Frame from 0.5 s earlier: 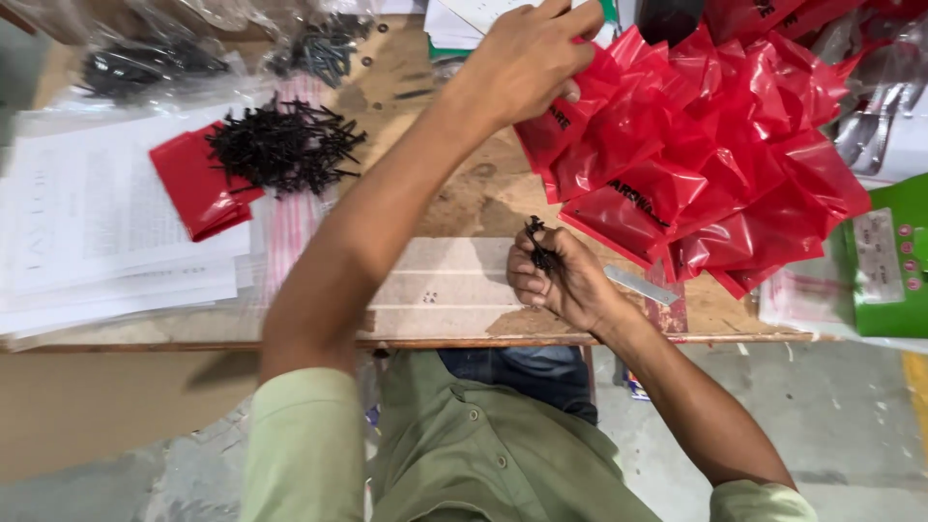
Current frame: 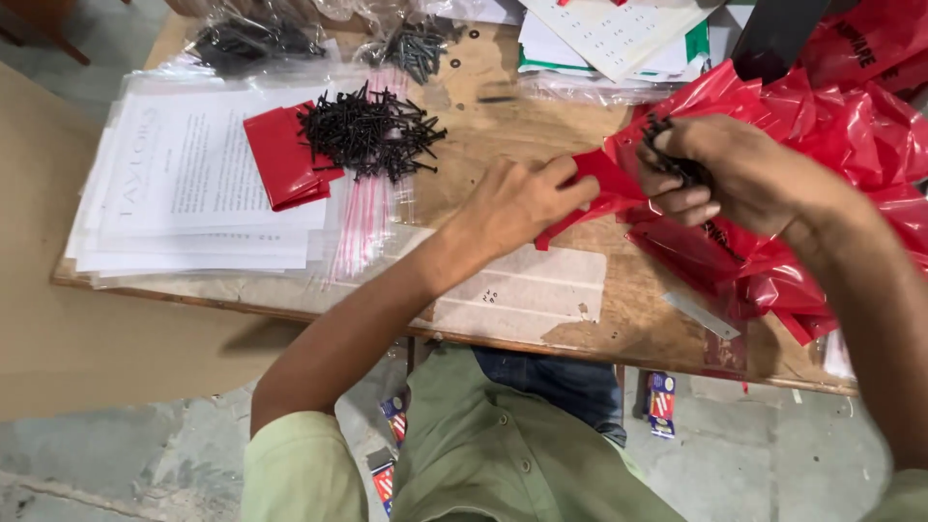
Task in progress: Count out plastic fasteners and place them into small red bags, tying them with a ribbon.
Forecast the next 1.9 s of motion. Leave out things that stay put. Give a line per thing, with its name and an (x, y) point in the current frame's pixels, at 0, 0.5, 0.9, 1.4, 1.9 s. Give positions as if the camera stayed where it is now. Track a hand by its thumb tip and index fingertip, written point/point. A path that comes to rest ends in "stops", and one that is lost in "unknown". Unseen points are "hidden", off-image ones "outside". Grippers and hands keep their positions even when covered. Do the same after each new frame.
small red plastic bag: (592, 186) (581, 214) (572, 212) (566, 201) (544, 208)
bunch of black fasteners: (668, 151) (600, 185) hidden hidden hidden
left hand: (562, 180)/(584, 178) (568, 210)/(577, 203) (572, 216)/(581, 207) (564, 225)/(557, 199) (520, 244)/(516, 215)
right hand: (665, 143)/(673, 165) (604, 196)/(627, 212) (583, 178)/(587, 197) (590, 225)/(568, 198) (594, 248)/(588, 208)

